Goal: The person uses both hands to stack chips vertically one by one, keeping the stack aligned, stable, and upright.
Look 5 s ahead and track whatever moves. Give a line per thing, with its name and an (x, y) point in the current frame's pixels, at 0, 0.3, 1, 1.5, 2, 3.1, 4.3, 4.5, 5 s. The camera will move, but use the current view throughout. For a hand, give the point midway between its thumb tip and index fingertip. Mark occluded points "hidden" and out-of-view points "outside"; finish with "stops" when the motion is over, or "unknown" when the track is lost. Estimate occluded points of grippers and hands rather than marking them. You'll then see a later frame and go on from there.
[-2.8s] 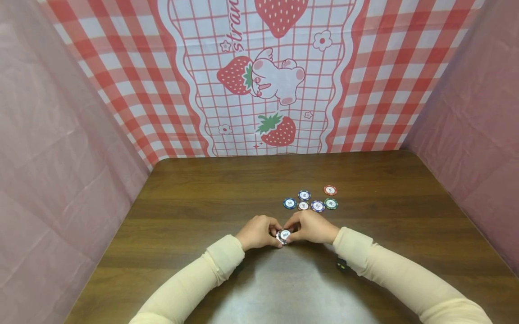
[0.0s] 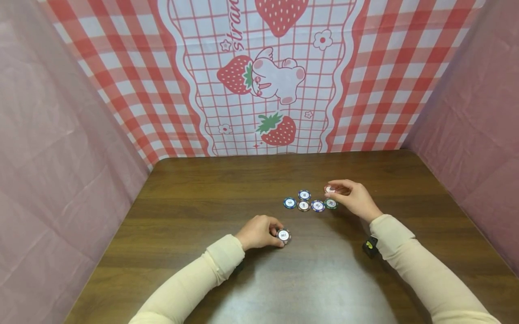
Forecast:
red poker chip: (330, 190) (330, 190) (330, 190) (330, 190) (330, 190) (331, 189) (320, 192) (317, 196) (308, 206)
right hand: (331, 190) (337, 186) (339, 184) (336, 186) (333, 189) (335, 189) (325, 193) (322, 195) (313, 206)

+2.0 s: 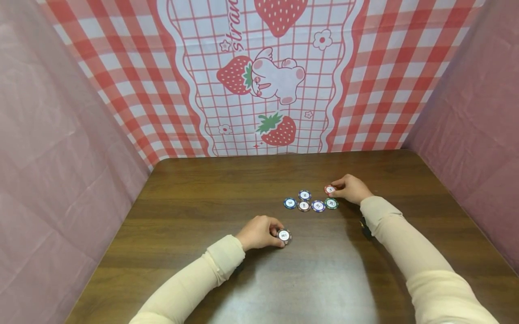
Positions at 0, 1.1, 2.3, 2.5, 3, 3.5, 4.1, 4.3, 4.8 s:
red poker chip: (330, 190) (331, 190) (320, 193) (317, 196) (308, 206) (300, 215) (291, 223) (290, 225) (287, 228)
right hand: (334, 190) (335, 189) (325, 193) (322, 196) (313, 206) (304, 215) (295, 223) (293, 224) (290, 228)

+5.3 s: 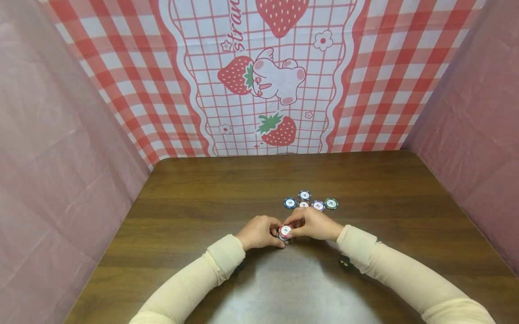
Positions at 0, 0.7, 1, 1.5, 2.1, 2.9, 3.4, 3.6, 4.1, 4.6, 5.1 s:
right hand: (289, 230) (288, 232) (288, 233) (288, 234) (288, 234) (299, 215) (317, 203) (323, 199) (335, 195) (336, 198) (334, 202)

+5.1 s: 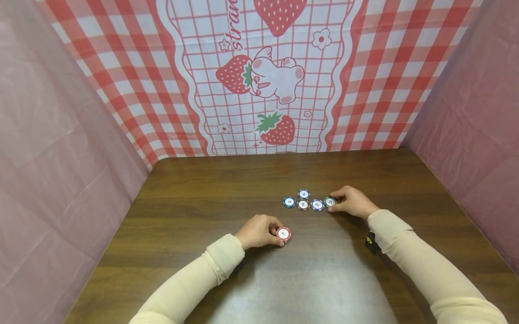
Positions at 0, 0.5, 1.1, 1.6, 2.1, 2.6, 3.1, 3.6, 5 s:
green poker chip: (330, 202) (330, 203) (330, 203) (330, 205) (329, 195) (322, 192) (315, 196) (302, 206) (288, 230)
right hand: (333, 201) (334, 202) (334, 203) (334, 205) (333, 196) (327, 193) (319, 197) (307, 206) (292, 229)

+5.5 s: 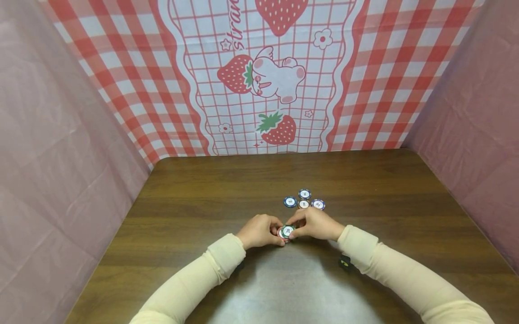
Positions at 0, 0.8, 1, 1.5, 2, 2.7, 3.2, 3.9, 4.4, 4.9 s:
right hand: (292, 232) (289, 233) (289, 233) (288, 233) (291, 224) (312, 201) (323, 196) (323, 200) (322, 204) (322, 204)

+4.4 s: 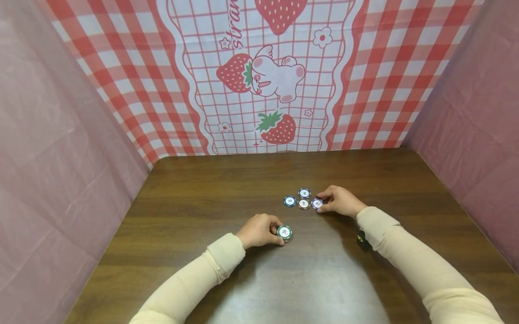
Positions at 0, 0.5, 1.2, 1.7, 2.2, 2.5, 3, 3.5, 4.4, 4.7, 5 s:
purple poker chip: (317, 203) (317, 204) (317, 205) (318, 202) (316, 194) (315, 193) (310, 195) (301, 204) (287, 220) (286, 226) (286, 231)
right hand: (321, 203) (322, 204) (322, 205) (322, 202) (320, 196) (319, 195) (315, 197) (306, 204) (292, 220) (291, 226) (290, 230)

